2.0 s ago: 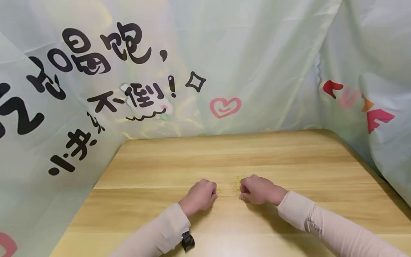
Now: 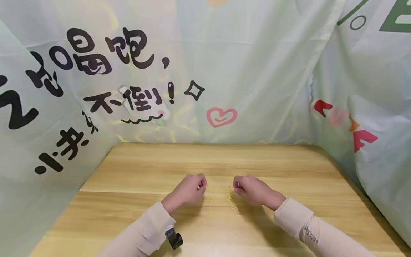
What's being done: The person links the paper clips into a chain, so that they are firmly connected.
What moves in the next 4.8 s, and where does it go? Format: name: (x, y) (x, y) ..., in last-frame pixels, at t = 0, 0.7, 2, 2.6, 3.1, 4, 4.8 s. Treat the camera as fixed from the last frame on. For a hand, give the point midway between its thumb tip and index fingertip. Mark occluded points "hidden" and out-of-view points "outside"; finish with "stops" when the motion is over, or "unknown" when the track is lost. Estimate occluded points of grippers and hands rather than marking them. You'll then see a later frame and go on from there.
yellow paper clip: (205, 187) (210, 171) (216, 168) (215, 169) (214, 171) (214, 168) (211, 172)
yellow paper clip: (233, 188) (231, 173) (221, 166) (220, 169) (218, 171) (217, 166) (217, 170)
left hand: (209, 189) (212, 174) (217, 171) (217, 172) (215, 170) (220, 171) (217, 173)
right hand: (239, 192) (236, 175) (227, 167) (222, 168) (223, 170) (222, 166) (237, 184)

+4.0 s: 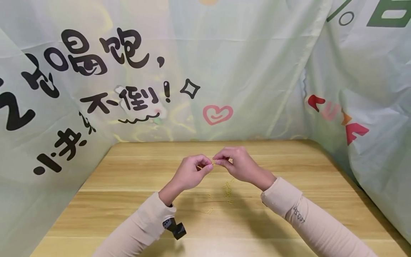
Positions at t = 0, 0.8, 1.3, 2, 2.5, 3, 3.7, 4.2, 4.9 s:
yellow paper clip: (211, 164) (208, 168) (206, 174) (204, 172) (202, 170) (203, 168) (201, 170) hidden hidden
yellow paper clip: (213, 162) (213, 166) (212, 170) (207, 164) (205, 164) (204, 163) (205, 161) (208, 160) (211, 162)
yellow paper clip: hidden hidden (232, 181) (232, 167) (230, 163) (228, 158) (225, 158) (225, 157) (225, 153)
left hand: (216, 167) (213, 169) (214, 169) (209, 166) (209, 165) (206, 163) (211, 162) (213, 165) (215, 165)
right hand: (218, 162) (234, 180) (241, 183) (235, 169) (232, 164) (229, 161) (228, 157) (230, 156) (228, 152)

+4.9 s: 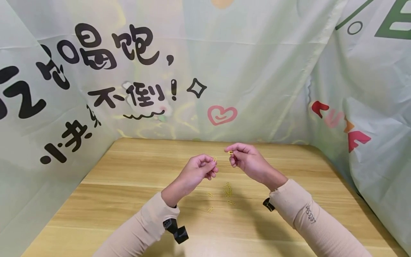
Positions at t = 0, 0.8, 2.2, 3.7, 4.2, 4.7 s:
yellow paper clip: (231, 153) (231, 150) (224, 159) (223, 164) (222, 163) (222, 161)
right hand: (233, 152) (235, 151) (229, 157) (226, 166) (226, 163) (225, 160)

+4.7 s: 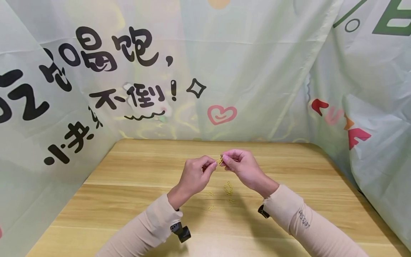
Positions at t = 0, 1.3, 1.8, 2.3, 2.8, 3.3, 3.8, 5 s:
yellow paper clip: (222, 160) (216, 162) (216, 165) (217, 164) (214, 163) (214, 163) (214, 163) (218, 166)
yellow paper clip: hidden hidden hidden (228, 184) (227, 158) (225, 160) (224, 159) (222, 165)
right hand: (225, 158) (220, 159) (231, 185) (235, 188) (227, 161) (228, 160) (229, 159) (227, 163)

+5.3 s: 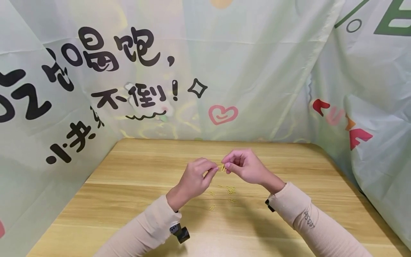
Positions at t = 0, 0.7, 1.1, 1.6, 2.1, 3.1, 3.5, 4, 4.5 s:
yellow paper clip: (223, 168) (224, 164) (219, 165) (216, 166) (214, 162) (216, 162) stops
yellow paper clip: hidden hidden hidden hidden (229, 188) (227, 159) (224, 162) stops
right hand: (227, 166) (230, 161) (223, 165) (228, 184) (237, 192) (228, 162) (224, 165) stops

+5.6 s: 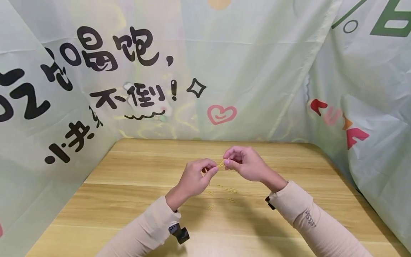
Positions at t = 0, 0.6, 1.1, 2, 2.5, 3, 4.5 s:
yellow paper clip: (232, 191) (232, 191) (228, 187) (225, 171) (223, 165) (225, 165) (220, 165)
right hand: (227, 163) (228, 173) (235, 191) (226, 174) (225, 169) (229, 167) (222, 160)

